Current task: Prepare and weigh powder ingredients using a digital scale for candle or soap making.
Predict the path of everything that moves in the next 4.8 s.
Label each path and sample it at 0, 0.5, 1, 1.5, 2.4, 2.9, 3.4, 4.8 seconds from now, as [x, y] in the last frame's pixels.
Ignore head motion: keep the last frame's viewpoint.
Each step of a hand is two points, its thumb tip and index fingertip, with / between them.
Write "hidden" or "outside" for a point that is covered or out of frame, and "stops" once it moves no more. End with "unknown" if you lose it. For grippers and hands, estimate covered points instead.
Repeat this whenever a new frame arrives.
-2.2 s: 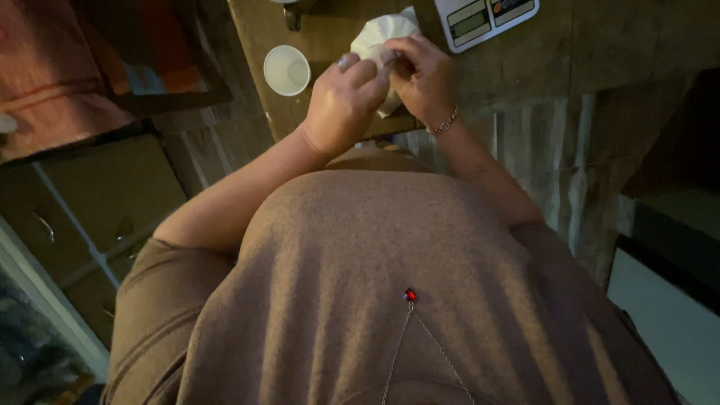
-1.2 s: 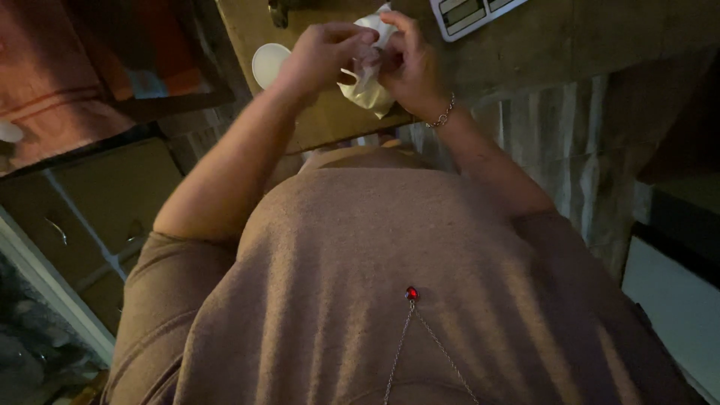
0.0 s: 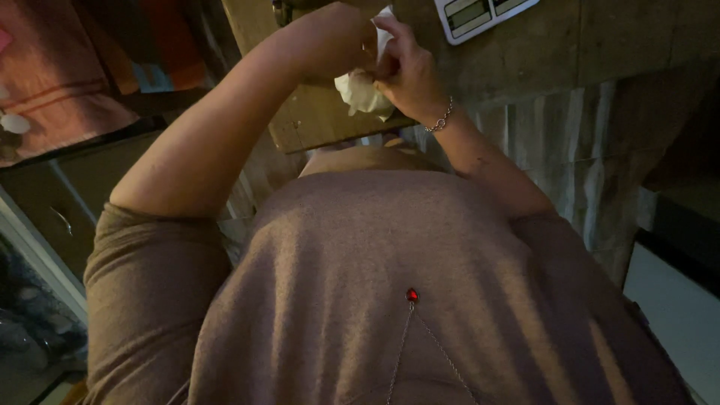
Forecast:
clear plastic bag of white powder: [364, 81] [386, 64] [397, 63] [401, 66] [387, 73] [376, 80] [362, 80] [411, 52]
left hand: [352, 66]/[368, 69] [387, 72]/[365, 78] [352, 63]/[344, 54] [352, 49]/[358, 26] [370, 31]/[372, 23] [384, 6]/[382, 0] [378, 13]/[377, 13] [368, 39]/[367, 40]
right hand: [376, 78]/[378, 23] [388, 70]/[379, 39] [418, 68]/[414, 50] [416, 71]/[433, 44] [423, 80]/[433, 75] [375, 85]/[388, 42] [389, 72]/[400, 55] [438, 43]/outside

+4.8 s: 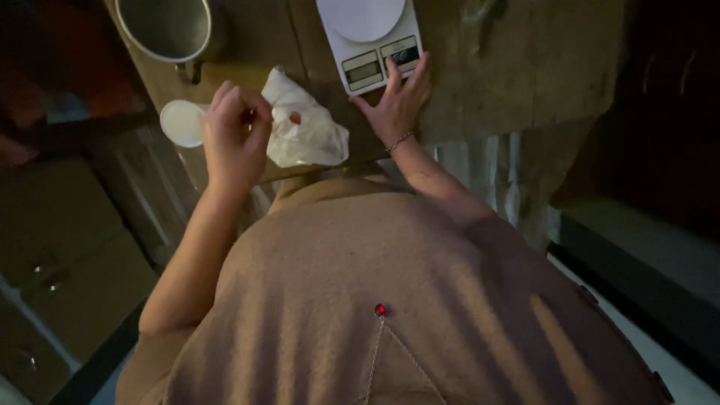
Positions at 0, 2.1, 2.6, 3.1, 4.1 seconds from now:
clear plastic bag of white powder: [304, 126] [267, 74] [275, 69] [283, 64] [244, 64]
white plastic cup: [182, 123] [182, 123] [182, 123] [212, 128] [225, 133]
red-handled spoon: [295, 117] hidden hidden [263, 38] hidden
right hand: [350, 98]/[390, 58] [258, 57]/[268, 56] unknown

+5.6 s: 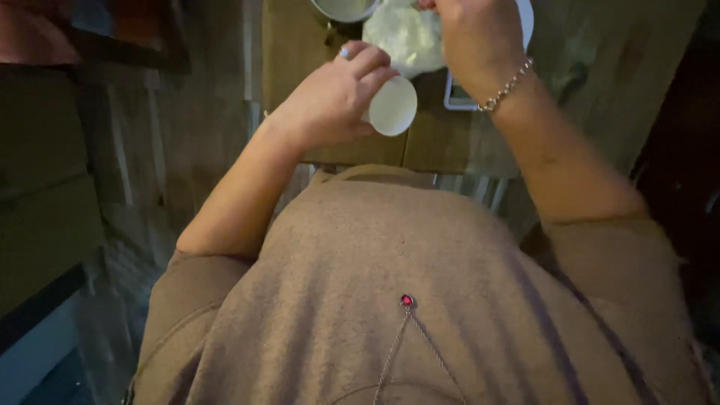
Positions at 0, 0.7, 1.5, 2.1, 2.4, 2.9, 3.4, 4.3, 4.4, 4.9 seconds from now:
clear plastic bag of white powder: [407, 36] [399, 44] [399, 44] [390, 41] [401, 40] [424, 34] [431, 37] [446, 32] [447, 30] [411, 18]
white plastic cup: [390, 106] [377, 126] [398, 116] [401, 107] [418, 112] [434, 98] [416, 116] [409, 105] [411, 106] [373, 101]
red-handled spoon: [425, 4] [424, 27] [412, 40] [405, 34] [422, 36] [439, 33] [437, 22] [445, 15] stops
left hand: [369, 130]/[395, 76] [384, 149]/[384, 104] [401, 141]/[404, 93] [406, 126]/[407, 81] [419, 124]/[419, 85] [432, 113]/[437, 68] [417, 123]/[421, 77] [392, 129]/[418, 76] [394, 132]/[419, 74] [379, 132]/[375, 73]
right hand: [443, 12]/[431, 9] [443, 22]/[435, 21] [441, 25]/[432, 24] [426, 24]/[418, 22] [449, 25]/[435, 22] [481, 29]/[467, 26] [482, 16]/[468, 13] [497, 8]/[485, 5] [502, 12]/[487, 9] [496, 4]/[477, 5]

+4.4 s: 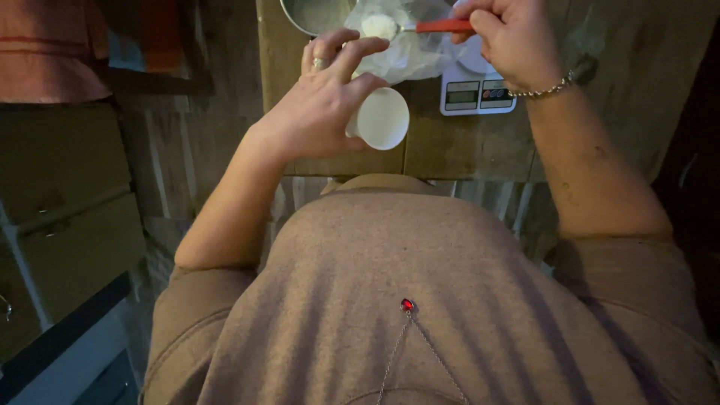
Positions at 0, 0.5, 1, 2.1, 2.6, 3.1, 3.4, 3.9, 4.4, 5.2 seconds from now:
clear plastic bag of white powder: [405, 43] [376, 32] stops
white plastic cup: [380, 118] [354, 113] [377, 110] [341, 97] [353, 86] [357, 71] [356, 67] [336, 81] [354, 92] [359, 93]
red-handled spoon: [423, 27] [413, 28] [389, 42] [421, 24] [432, 21] [443, 20] [389, 61] [415, 2] [379, 13] [381, 34]
left hand: [364, 144]/[381, 88] [359, 143]/[353, 87] [381, 139]/[378, 89] [358, 134]/[340, 70] [370, 122]/[342, 54] [378, 104]/[337, 38] [379, 103]/[335, 35] [357, 109]/[319, 52] [365, 125]/[353, 65] [367, 126]/[361, 67]
right hand: [473, 17]/[458, 16] [460, 11]/[442, 14] [410, 38]/[408, 38] [455, 21]/[434, 17] [468, 14]/[448, 11] [485, 15]/[466, 13] [422, 60]/[403, 56] [448, 21]/[436, 10] [397, 21]/[401, 20] [393, 29]/[391, 27]

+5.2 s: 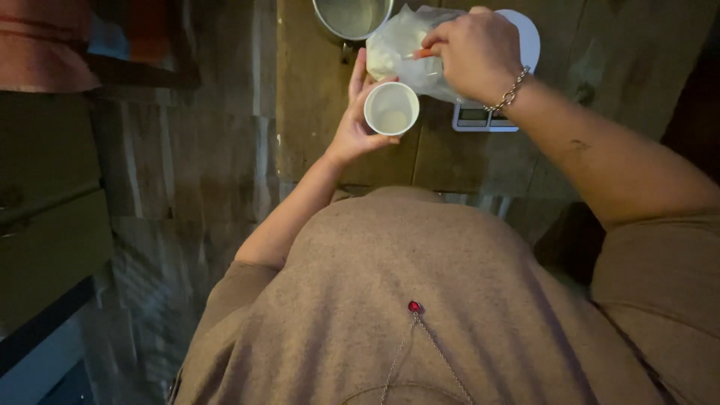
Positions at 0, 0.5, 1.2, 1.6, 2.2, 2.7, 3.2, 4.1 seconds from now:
white plastic cup: [391, 109] [380, 108] [394, 111] [397, 111] [392, 111] [387, 101] [393, 94] [367, 105]
red-handled spoon: [419, 54] [434, 46] [420, 49] [427, 50] [443, 45] [460, 40] [477, 39] [462, 26]
left hand: [399, 143]/[395, 84] [389, 141]/[384, 80] [398, 143]/[399, 82] [402, 146]/[403, 84] [397, 148]/[397, 82] [397, 138]/[386, 75] [404, 128]/[388, 68] [381, 139]/[368, 75]
right hand: [431, 51]/[429, 49] [462, 41]/[453, 37] [433, 41]/[428, 39] [452, 43]/[443, 40] [478, 41]/[464, 39] [494, 39]/[480, 37] [515, 36]/[499, 31] [498, 39]/[482, 38]

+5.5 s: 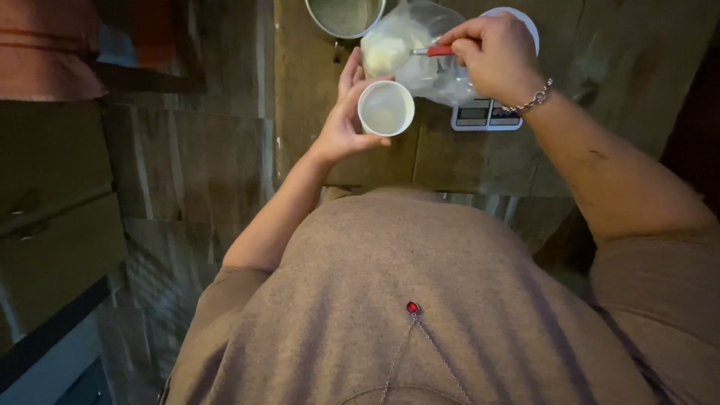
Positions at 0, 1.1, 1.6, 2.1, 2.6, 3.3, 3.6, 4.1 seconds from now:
white plastic cup: [386, 108] [369, 89] [375, 79] [378, 75] [344, 94] [371, 92] [378, 95] [378, 96]
red-handled spoon: [428, 51] [453, 36] [468, 33] [408, 81] [410, 42] [403, 36] [411, 34] [411, 40]
left hand: [389, 144]/[389, 82] [381, 126]/[366, 64] [388, 115]/[368, 49] [390, 113]/[370, 46] [367, 123]/[331, 62] [388, 125]/[370, 71] [391, 127]/[372, 66] [393, 130]/[375, 66]
right hand: [457, 43]/[446, 43] [488, 30]/[476, 27] [510, 27]/[492, 27] [438, 84]/[425, 78] [433, 30]/[432, 30] [422, 29]/[421, 31] [429, 30]/[425, 31] [430, 36]/[425, 37]

